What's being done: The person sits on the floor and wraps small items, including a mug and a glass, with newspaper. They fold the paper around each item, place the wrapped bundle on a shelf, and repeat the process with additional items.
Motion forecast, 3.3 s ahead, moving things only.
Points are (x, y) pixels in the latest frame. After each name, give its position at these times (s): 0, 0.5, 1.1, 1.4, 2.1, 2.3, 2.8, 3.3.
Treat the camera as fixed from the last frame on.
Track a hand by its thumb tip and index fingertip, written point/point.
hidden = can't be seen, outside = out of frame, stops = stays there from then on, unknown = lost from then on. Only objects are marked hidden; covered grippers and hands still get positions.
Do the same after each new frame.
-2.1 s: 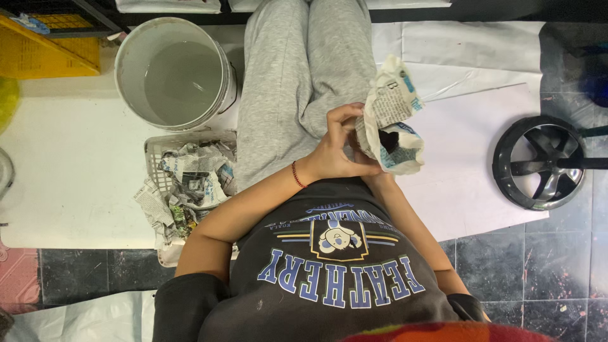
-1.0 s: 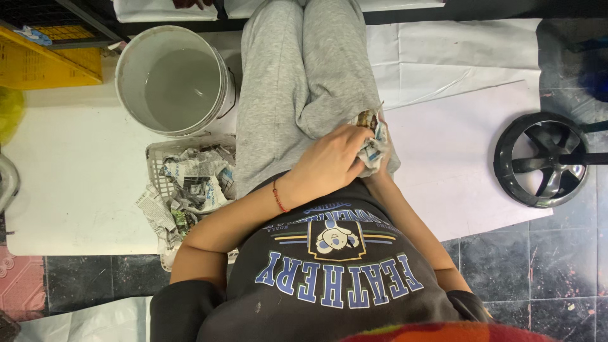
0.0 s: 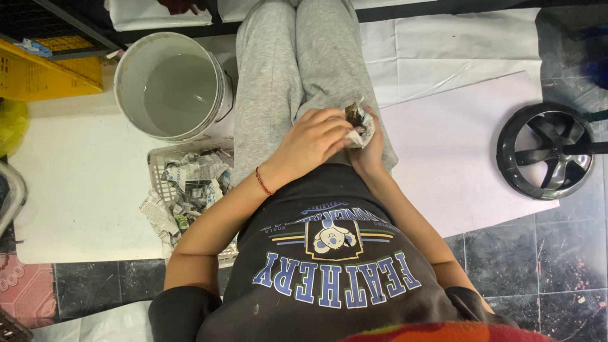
small newspaper-wrapped bundle: (359, 125) (355, 129) (355, 122) (354, 120) (342, 141) (340, 142) (321, 130) (244, 105)
left hand: (352, 145)/(353, 131) (348, 137)/(349, 128) (359, 143)/(347, 127) (356, 144)/(350, 130) (330, 136)/(348, 123) (328, 137)/(347, 123) (307, 129)/(313, 108) (250, 116)/(223, 83)
right hand: (372, 113)/(356, 108) (368, 111)/(358, 112) (372, 111)/(357, 106) (374, 108)/(358, 107) (356, 114)/(345, 122) (360, 111)/(345, 119) (339, 101)/(330, 115) (274, 92)/(265, 102)

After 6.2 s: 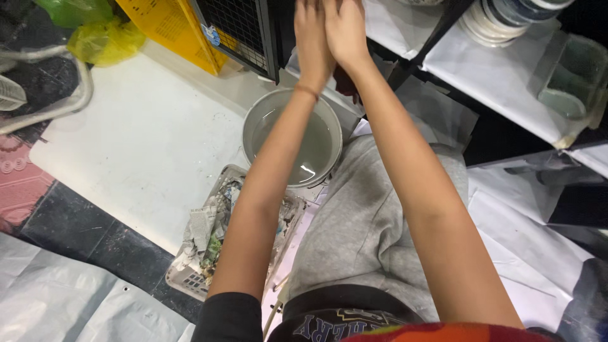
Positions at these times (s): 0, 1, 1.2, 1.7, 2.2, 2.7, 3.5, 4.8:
black-and-white newspaper sheet: (200, 228) (200, 228) (200, 228) (200, 228) (213, 219) (216, 192) (450, 200) (222, 224)
left hand: (329, 22)/outside (278, 238)/(280, 214) (275, 218)/(276, 216) (281, 243)/(276, 225) (237, 221)/(231, 209) (243, 198)/(228, 182) (411, 219)/(413, 180) (207, 209)/(216, 211)
right hand: outside (319, 207)/(316, 198) (303, 219)/(297, 212) (310, 214)/(308, 206) (276, 235)/(270, 232) (286, 202)/(285, 187) (436, 194)/(430, 179) (339, 210)/(334, 197)

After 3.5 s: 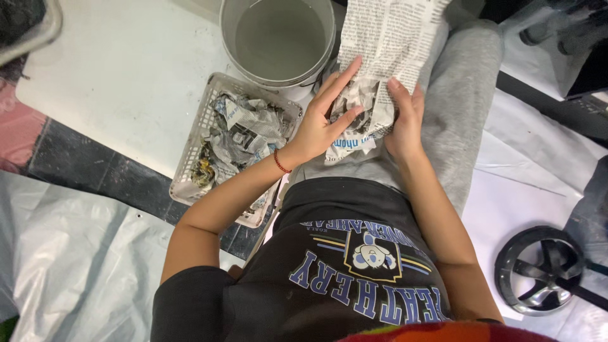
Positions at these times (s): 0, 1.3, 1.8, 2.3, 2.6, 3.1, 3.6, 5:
black-and-white newspaper sheet: (380, 66) (195, 165) (211, 169) (208, 160) stops
green printed newspaper sheet: (186, 183) (186, 183) (186, 183) (171, 160) (165, 154) (137, 107) (339, 102) (548, 138)
left hand: (362, 113)/(357, 63) (181, 153)/(193, 155) (239, 150)/(235, 145) (193, 178)/(190, 179) (187, 167)/(183, 162) (188, 137)/(176, 125) (314, 149)/(293, 91) (413, 111)/(426, 89)
right hand: (395, 81)/(391, 65) (294, 123)/(287, 110) (230, 155)/(226, 144) (236, 154)/(235, 143) (232, 153)/(230, 142) (244, 109)/(232, 103) (398, 111)/(392, 90) (541, 152)/(547, 148)

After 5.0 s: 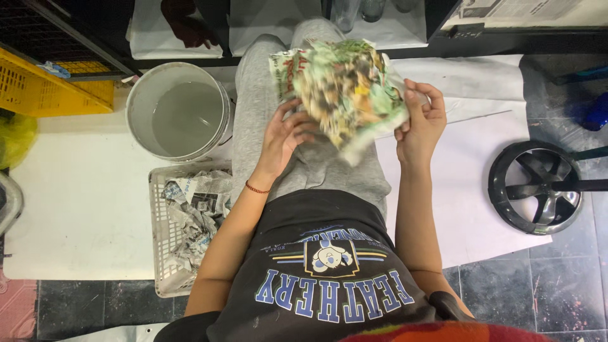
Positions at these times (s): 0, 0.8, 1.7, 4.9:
green printed newspaper sheet: (344, 93) (325, 93) (348, 114) (399, 70)
left hand: (290, 120)/(300, 96) (308, 115)/(289, 91) (340, 138)/(316, 114) unknown
right hand: (412, 93)/(416, 87) (409, 123)/(400, 102) (438, 144)/(367, 134) (425, 61)/(417, 58)

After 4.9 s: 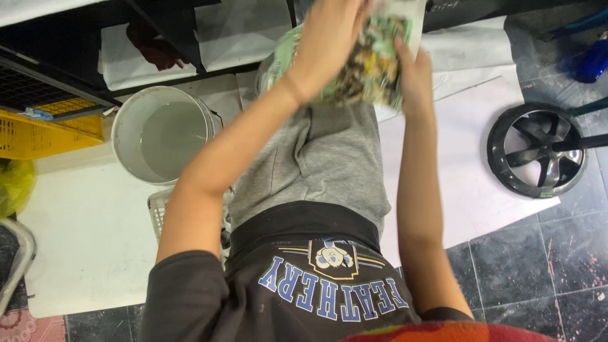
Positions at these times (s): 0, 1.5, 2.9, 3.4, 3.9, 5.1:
green printed newspaper sheet: (366, 59) (321, 105) (327, 121) (328, 126) (321, 127) (326, 110)
white mug with colorful pattern: hidden (342, 120) (366, 151) (369, 158) (367, 153) (357, 141)
right hand: (398, 41)/(391, 38) (364, 131)/(362, 118) (389, 121)/(383, 123) (406, 134)/(380, 124) (404, 155)/(395, 137) (392, 147)/(389, 130)

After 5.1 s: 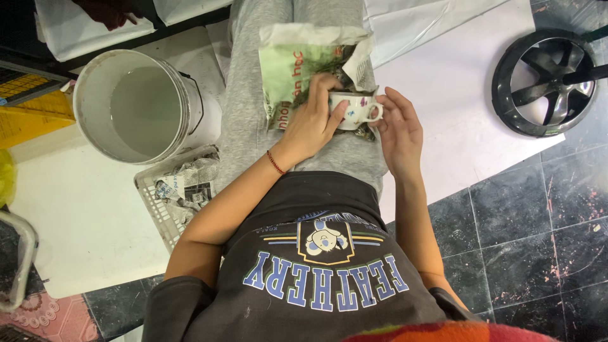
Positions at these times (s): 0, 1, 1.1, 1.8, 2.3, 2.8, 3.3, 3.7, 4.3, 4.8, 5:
green printed newspaper sheet: (312, 74) (329, 63) (331, 61) (345, 61) (338, 90) (340, 96) (340, 95) (342, 96) (349, 90) (333, 97) (331, 99)
white mug with colorful pattern: (351, 109) (343, 99) (342, 98) (342, 85) (341, 91) (342, 91) (342, 89) (343, 92) (349, 86) (334, 92) (332, 94)
left hand: (346, 104)/(335, 86) (352, 122)/(333, 81) (351, 120)/(334, 79) (327, 95)/(322, 55) (318, 75)/(302, 44) (327, 75)/(326, 63) (345, 114)/(340, 74) (347, 114)/(341, 84) (358, 116)/(345, 70) (343, 122)/(341, 76) (337, 127)/(338, 76)
right hand: (393, 112)/(388, 90) (376, 105)/(370, 97) (372, 107)/(366, 101) (351, 124)/(345, 88) (336, 127)/(338, 82) (336, 122)/(343, 83) (339, 115)/(341, 80) (337, 115)/(351, 78) (351, 106)/(372, 53) (354, 117)/(348, 97) (351, 112)/(349, 94)

